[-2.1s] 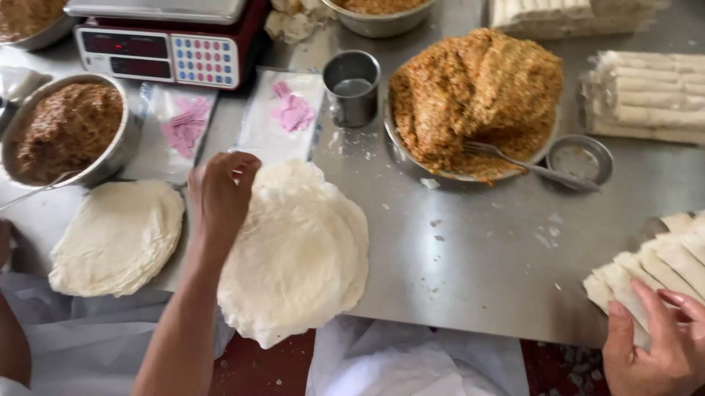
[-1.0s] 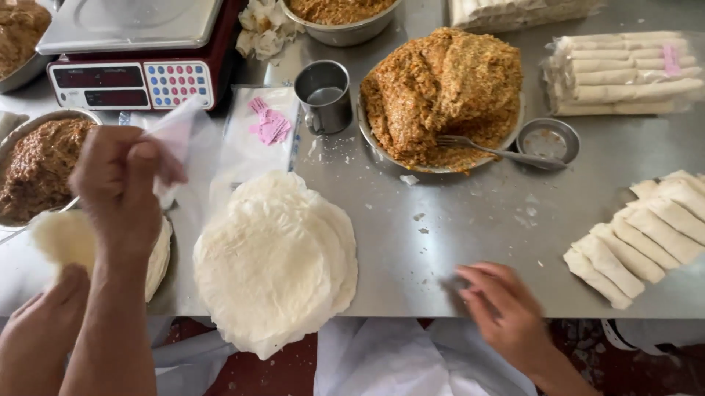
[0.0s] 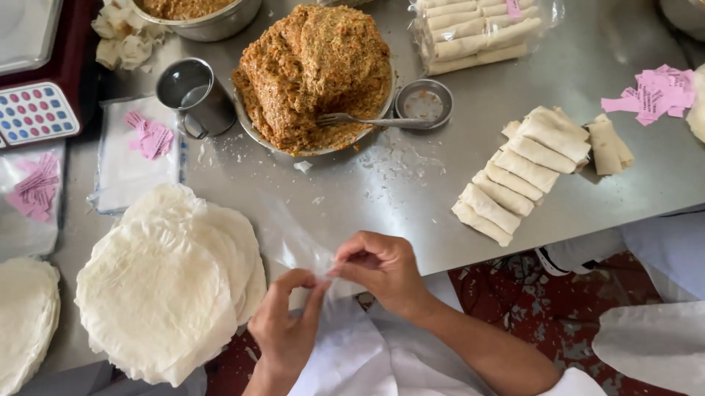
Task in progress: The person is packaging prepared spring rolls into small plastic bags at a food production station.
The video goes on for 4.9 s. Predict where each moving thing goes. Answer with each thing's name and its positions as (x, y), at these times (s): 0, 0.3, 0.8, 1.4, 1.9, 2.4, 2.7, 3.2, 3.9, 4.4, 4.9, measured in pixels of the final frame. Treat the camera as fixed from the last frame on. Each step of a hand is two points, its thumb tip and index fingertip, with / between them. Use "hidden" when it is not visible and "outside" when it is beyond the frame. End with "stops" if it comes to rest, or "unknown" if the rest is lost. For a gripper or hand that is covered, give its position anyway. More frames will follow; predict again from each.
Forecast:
clear plastic bag: (303, 247) (308, 271) (329, 245) (374, 264) (376, 277) (329, 243) stops
spring roll: (481, 224) (481, 224) (481, 224) (481, 224) (481, 224) (478, 224) (473, 231) (441, 257) (443, 258) (443, 256) (434, 260)
spring roll: (490, 208) (490, 208) (490, 208) (490, 208) (490, 208) (490, 208) (490, 208) (481, 222) (465, 250) (467, 251) (454, 257)
left hand: (320, 279)/(308, 278) (300, 270)/(300, 268) (374, 290)/(378, 289) (423, 326)/(431, 322) (311, 246)/(306, 236) (315, 218)/(280, 184) (459, 249)/(457, 233) (430, 239)/(447, 234) (448, 247)/(454, 233) (452, 254)/(449, 234) (455, 267)/(444, 236)
right hand: (329, 271)/(339, 267) (348, 272)/(340, 257) (361, 274)/(346, 230) (374, 248)/(341, 213) (380, 289)/(352, 237) (495, 232)/(505, 220) (489, 248)/(499, 244) (492, 237)/(494, 216) (476, 264)/(475, 227) (476, 263)/(482, 233) (450, 272)/(464, 241)

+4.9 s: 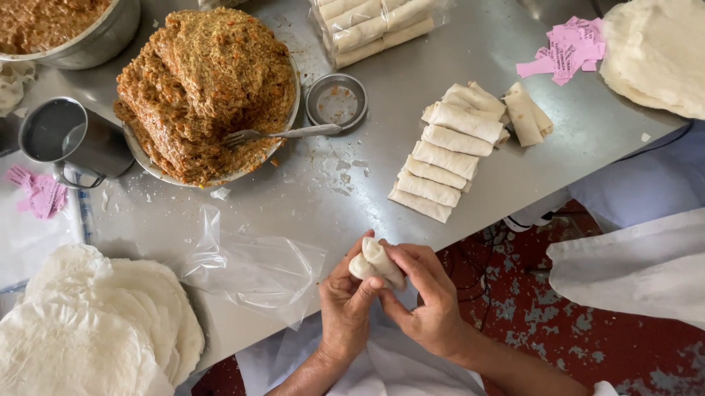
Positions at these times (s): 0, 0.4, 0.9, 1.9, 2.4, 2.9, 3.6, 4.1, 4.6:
spring roll: (363, 268) (347, 286) (340, 289) (350, 281) (375, 259) (373, 268) (365, 271) (367, 259) (374, 261)
spring roll: (382, 262) (355, 270) (353, 283) (361, 269) (392, 248) (389, 252) (376, 261) (379, 249) (391, 252)
spring roll: (457, 141) (457, 141) (457, 141) (457, 141) (455, 149) (400, 229) (384, 246) (392, 232) (403, 235)
spring roll: (466, 122) (466, 122) (466, 122) (466, 122) (466, 122) (466, 122) (466, 122) (458, 134) (419, 221)
left hand: (378, 278)/(373, 239) (384, 269)/(387, 243) (409, 310)/(405, 295) (352, 257)/(367, 258) (384, 210)/(404, 200) (381, 225)/(395, 203) (378, 230)/(384, 214) (379, 210)/(388, 198) (396, 213)/(399, 187)
right hand: (378, 280)/(386, 246) (380, 313)/(374, 259) (420, 278)/(424, 238) (487, 141)/(496, 120) (477, 149)/(465, 130) (408, 250)/(400, 212) (398, 272)/(382, 229) (470, 135)/(464, 122) (423, 229)/(411, 181)

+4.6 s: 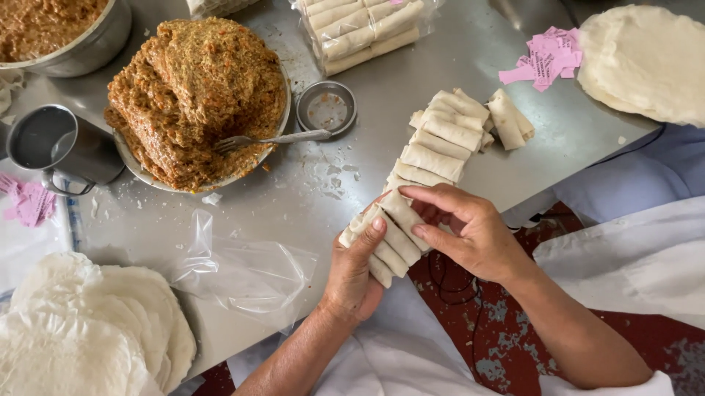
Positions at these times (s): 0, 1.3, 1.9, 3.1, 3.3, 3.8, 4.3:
clear plastic bag: (247, 273) (247, 273) (247, 273) (254, 266) (233, 268) (260, 262) (236, 285)
spring roll: (367, 262) (358, 273) (342, 276) (324, 359) (314, 310) (335, 393) (303, 321)
spring roll: (382, 252) (372, 261) (354, 265) (322, 342) (321, 294) (332, 372) (310, 309)
spring roll: (394, 236) (384, 249) (363, 252) (320, 324) (328, 280) (331, 351) (320, 296)
spring roll: (408, 220) (394, 240) (372, 257) (295, 341) (313, 292) (297, 368) (311, 307)
spring roll: (432, 162) (409, 222) (383, 231) (313, 305) (337, 263) (322, 323) (334, 279)
left hand: (387, 214)/(390, 190) (372, 237)/(381, 207) (345, 235)/(360, 202) (274, 322)/(269, 320) (259, 327)/(266, 322) (260, 311)/(266, 320) (298, 328)/(299, 329)
right hand: (414, 230)/(402, 183) (416, 229)/(400, 196) (389, 275)/(378, 214) (346, 350)/(308, 300) (334, 315)/(334, 247) (357, 383)/(313, 310) (321, 333)/(331, 261)

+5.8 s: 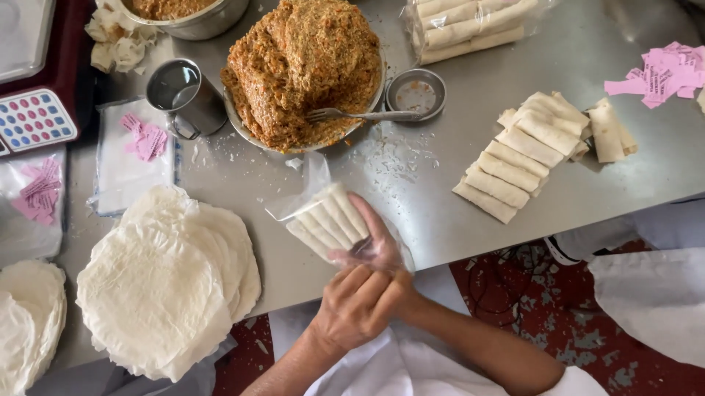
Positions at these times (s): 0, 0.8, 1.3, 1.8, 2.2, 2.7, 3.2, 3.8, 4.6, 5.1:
clear plastic bag: (342, 225) (382, 228) (370, 264) (364, 253) (314, 241) (326, 230) (353, 241) (379, 259) (391, 267) (379, 250)
spring roll: (311, 241) (350, 208) (329, 270) (315, 270) (260, 261) (270, 251) (308, 257) (333, 263) (341, 263) (342, 282)
spring roll: (322, 231) (364, 202) (337, 255) (320, 255) (263, 248) (277, 237) (316, 242) (342, 248) (350, 253) (348, 269)
spring roll: (332, 223) (377, 199) (348, 244) (325, 242) (265, 233) (280, 224) (323, 229) (352, 236) (361, 243) (353, 254)
spring roll: (342, 217) (390, 196) (358, 234) (332, 230) (268, 218) (284, 211) (331, 217) (360, 226) (372, 235) (359, 241)
spring roll: (351, 210) (402, 194) (368, 223) (337, 216) (271, 204) (288, 197) (338, 205) (369, 218) (382, 227) (364, 226)
left hand: (381, 271)/(390, 288) (350, 273)/(356, 267) (288, 241)/(341, 204) (271, 229)/(323, 209) (206, 228)/(259, 202) (215, 222)/(273, 194) (249, 225)/(321, 196) (287, 226)/(353, 211) (301, 227)/(365, 216) (327, 262)/(351, 233)
right hand: (343, 248)/(364, 188) (368, 223)/(401, 185) (354, 275)/(372, 205) (360, 265)/(352, 219) (434, 192)/(408, 180) (449, 177)/(419, 144) (352, 265)/(318, 232) (350, 277)/(329, 238) (356, 271)/(331, 242) (363, 259)/(352, 203)

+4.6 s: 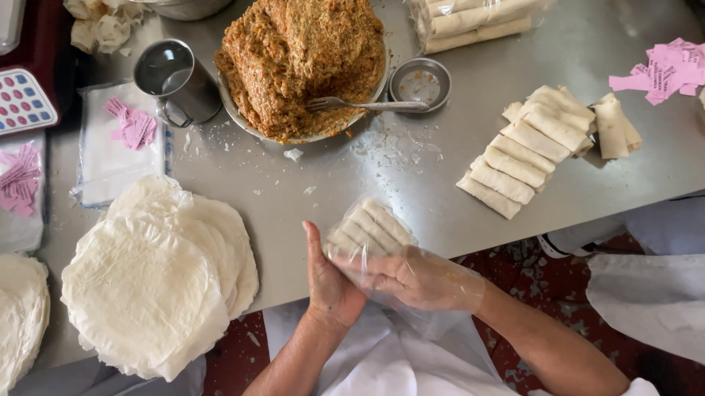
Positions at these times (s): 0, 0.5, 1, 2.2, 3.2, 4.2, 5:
clear plastic bag: (399, 264) (390, 245) (352, 231) (367, 236) (355, 225) (356, 225) (384, 231)
spring roll: (345, 259) (347, 279) (300, 264) (310, 265) (303, 256) (314, 263) (335, 269)
spring roll: (355, 249) (354, 265) (302, 249) (315, 251) (306, 242) (320, 249) (342, 256)
spring roll: (366, 239) (359, 250) (304, 234) (318, 238) (309, 227) (326, 236) (347, 243)
spring roll: (377, 230) (365, 236) (306, 221) (322, 225) (312, 214) (330, 224) (353, 230)
spring roll: (388, 222) (371, 222) (309, 207) (327, 212) (316, 201) (336, 209) (359, 218)
spring roll: (514, 166) (514, 166) (514, 166) (503, 167) (445, 85) (389, 220) (367, 201)
left hand: (304, 221)/(369, 211) (332, 259)/(356, 228) (265, 231)/(296, 188) (282, 227)/(314, 197) (272, 217)/(304, 188) (262, 246)/(318, 186) (296, 250)/(354, 211)
right hand: (364, 268)/(337, 238) (373, 256)/(360, 198) (499, 204)/(498, 189) (518, 175)/(511, 162) (456, 83)/(454, 70) (412, 249)/(410, 223) (417, 267)/(405, 214)

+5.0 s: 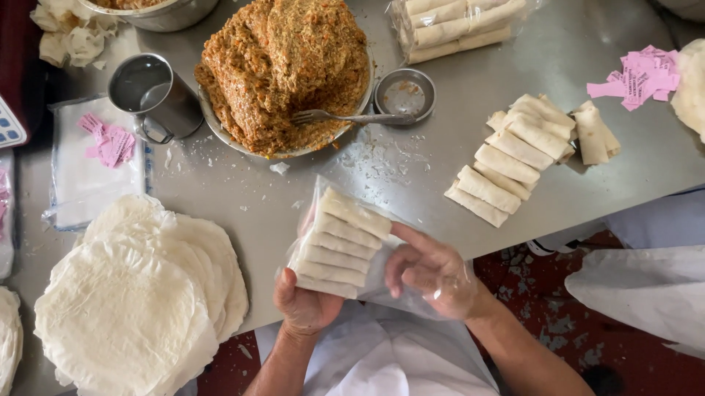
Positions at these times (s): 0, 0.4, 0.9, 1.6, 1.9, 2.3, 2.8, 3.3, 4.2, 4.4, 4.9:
clear plastic bag: (374, 251) (393, 254) (372, 245) (377, 233) stops
spring roll: (326, 286) (345, 280) (318, 263) stops
spring roll: (333, 273) (352, 267) (325, 249) stops
spring roll: (337, 259) (355, 253) (332, 236) stops
spring roll: (343, 245) (359, 240) (339, 224) stops
spring roll: (348, 232) (363, 229) (344, 214) stops
spring roll: (476, 205) (476, 205) (476, 205) (480, 204) (478, 216) (428, 229) (435, 232) (424, 230) (412, 253) (418, 248) (405, 254)
spring roll: (489, 189) (489, 189) (489, 189) (489, 189) (489, 189) (478, 193) (454, 222) (437, 223) (422, 245) (428, 240) (414, 246)
spring roll: hidden hidden hidden hidden (493, 182) (493, 182) (493, 182) (493, 182) (479, 191) (440, 223) (425, 235)
left hand: (285, 269)/(343, 224) (332, 244)/(319, 217) (435, 323)/(407, 312) (429, 286)/(420, 232) (455, 221)/(469, 212) (415, 223)/(424, 215) (422, 227)/(436, 212) (426, 229)/(424, 208) (425, 225)/(434, 216) (430, 222)/(437, 200) (408, 223)/(422, 209)
right hand: (409, 280)/(394, 226) (404, 280)/(393, 242) (356, 251)/(362, 277) (501, 209)/(511, 191) (484, 231)/(497, 226) (477, 213)/(482, 192) (456, 232)/(451, 199) (417, 248)/(438, 208) (487, 203)/(486, 169) (450, 237)/(443, 207) (450, 242)/(443, 202)

